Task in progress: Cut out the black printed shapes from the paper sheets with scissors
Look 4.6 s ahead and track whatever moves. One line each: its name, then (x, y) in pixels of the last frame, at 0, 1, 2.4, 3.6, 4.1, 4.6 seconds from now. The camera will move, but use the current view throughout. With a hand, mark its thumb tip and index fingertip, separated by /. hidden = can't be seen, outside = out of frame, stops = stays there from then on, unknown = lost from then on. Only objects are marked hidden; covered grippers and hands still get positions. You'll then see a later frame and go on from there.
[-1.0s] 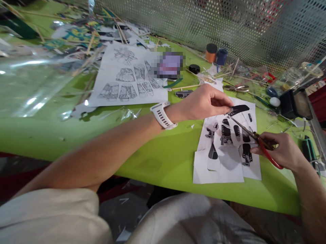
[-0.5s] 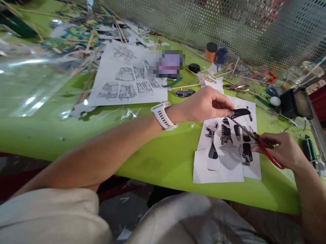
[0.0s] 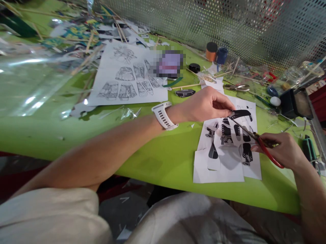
black paper shape with ornate white pattern: (240, 114) (239, 111) (240, 123) (230, 104) stops
left hand: (231, 114)/(236, 113) (231, 112)/(235, 110) (241, 130)/(233, 129) (238, 109)/(234, 110) (241, 112)/(238, 112) (240, 111)/(237, 114)

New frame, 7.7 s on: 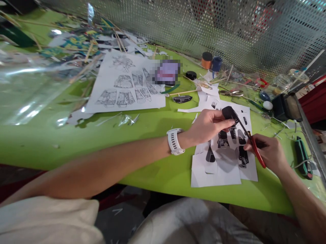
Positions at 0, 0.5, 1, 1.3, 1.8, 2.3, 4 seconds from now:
red-handled scissors: (250, 136) (252, 136) (251, 136) (250, 137) (253, 134) (257, 123) (247, 123)
black paper shape with ornate white pattern: (230, 115) (231, 118) (229, 115) (231, 120) (233, 124) (224, 110) (181, 97)
left hand: (237, 123)/(233, 126) (236, 125)/(230, 131) (234, 120)/(225, 128) (237, 126)/(227, 133) (238, 131)/(231, 137) (223, 116)/(221, 118) (214, 115)/(215, 112)
right hand: (239, 146)/(249, 149) (241, 145)/(250, 149) (240, 148)/(248, 150) (239, 148)/(249, 150) (243, 141)/(251, 148) (249, 129)/(256, 135) (237, 134)/(247, 132)

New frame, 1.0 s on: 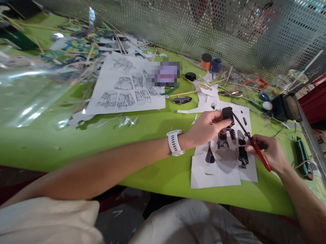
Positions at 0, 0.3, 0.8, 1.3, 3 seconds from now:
red-handled scissors: (250, 137) (250, 137) (252, 134) (257, 124) (247, 124)
black paper shape with ornate white pattern: (228, 116) (230, 120) (232, 125) (223, 110) (181, 99)
left hand: (233, 121)/(225, 129) (236, 127)/(226, 134) (237, 132)/(230, 138) (222, 117)/(221, 119) (214, 116)/(215, 112)
right hand: (240, 148)/(248, 151) (239, 148)/(249, 151) (242, 141)/(251, 149) (248, 129)/(256, 136) (237, 134)/(247, 132)

